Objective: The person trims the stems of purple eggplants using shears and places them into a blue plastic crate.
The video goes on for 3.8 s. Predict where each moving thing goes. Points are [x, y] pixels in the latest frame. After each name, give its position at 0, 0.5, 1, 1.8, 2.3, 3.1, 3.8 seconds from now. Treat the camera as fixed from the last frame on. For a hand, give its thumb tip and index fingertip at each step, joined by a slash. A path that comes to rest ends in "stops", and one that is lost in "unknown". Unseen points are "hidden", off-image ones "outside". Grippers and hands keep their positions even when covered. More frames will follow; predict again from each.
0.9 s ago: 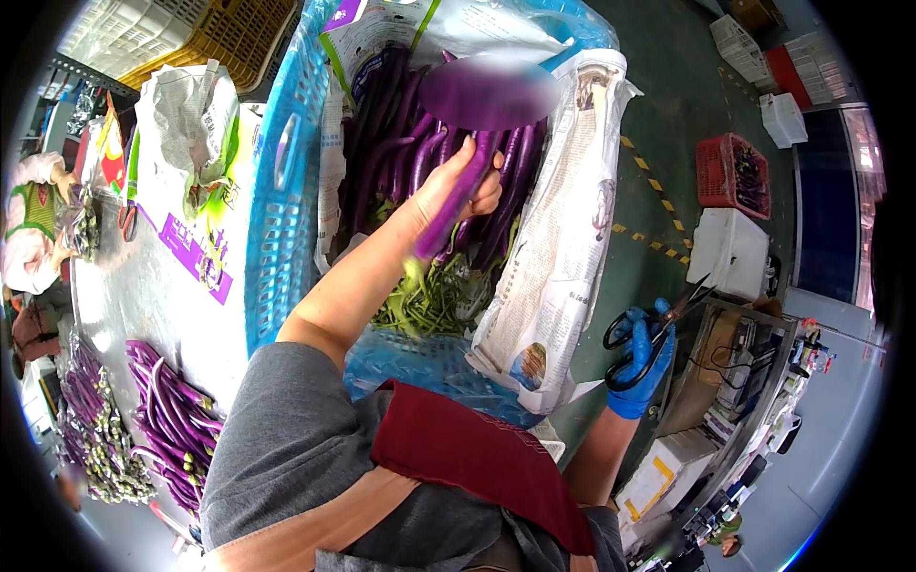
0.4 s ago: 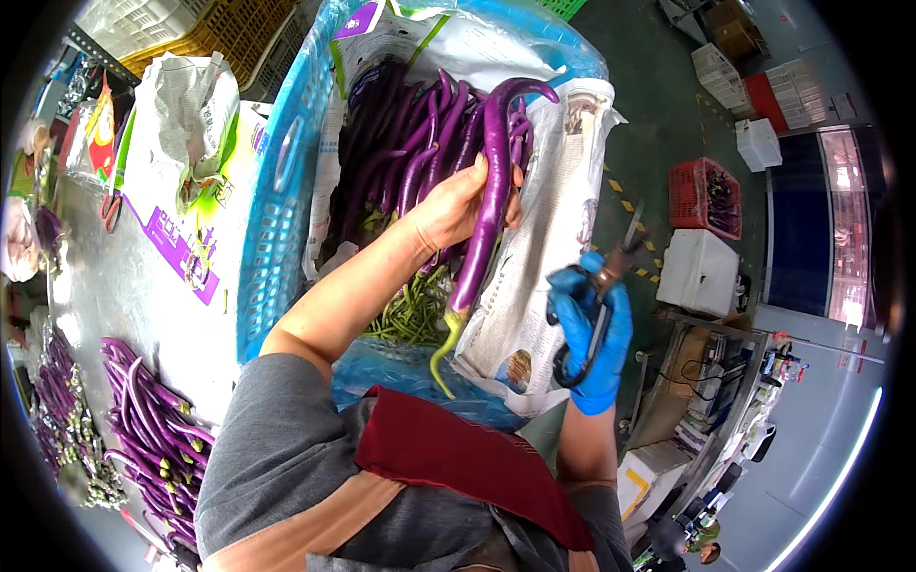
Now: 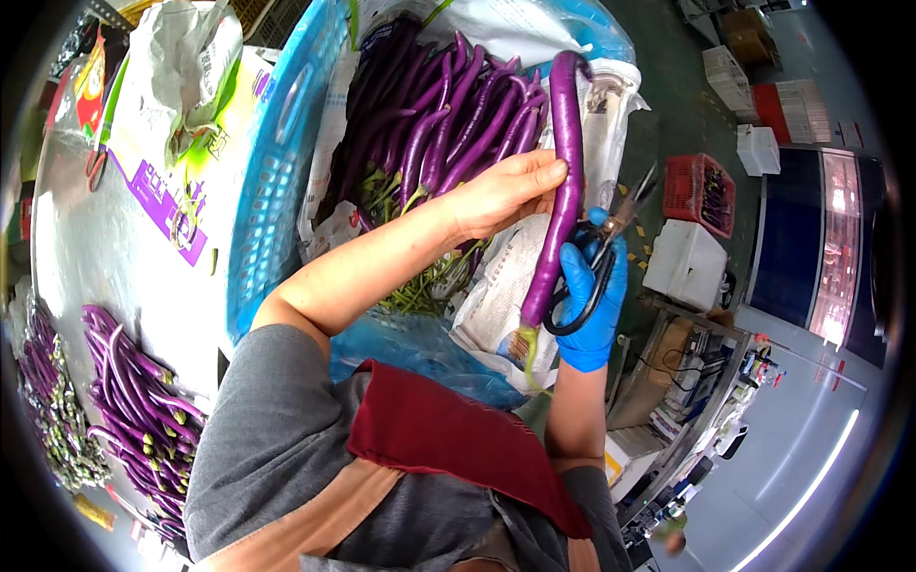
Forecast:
black-handled shears: [601, 243] [591, 285] [576, 286] [551, 278] [514, 238] [517, 331] [510, 321]
long purple eggplant with a curved tip: [568, 186] [510, 170] hidden hidden hidden hidden hidden
bunch of long purple eggplants: hidden hidden [453, 137] [349, 83] [341, 110] [345, 140] [378, 134]
left hand: [563, 161]/[583, 181] [500, 209]/[487, 186] [455, 169]/[439, 165] [337, 121]/[347, 97] [329, 125]/[341, 109] [369, 169]/[389, 104] [410, 157]/[434, 77]
right hand: [567, 251]/[596, 216] [552, 291]/[584, 261] [553, 287]/[573, 260] [569, 271]/[547, 245] [480, 239]/[505, 195] [463, 342]/[484, 294] [492, 334]/[491, 306]

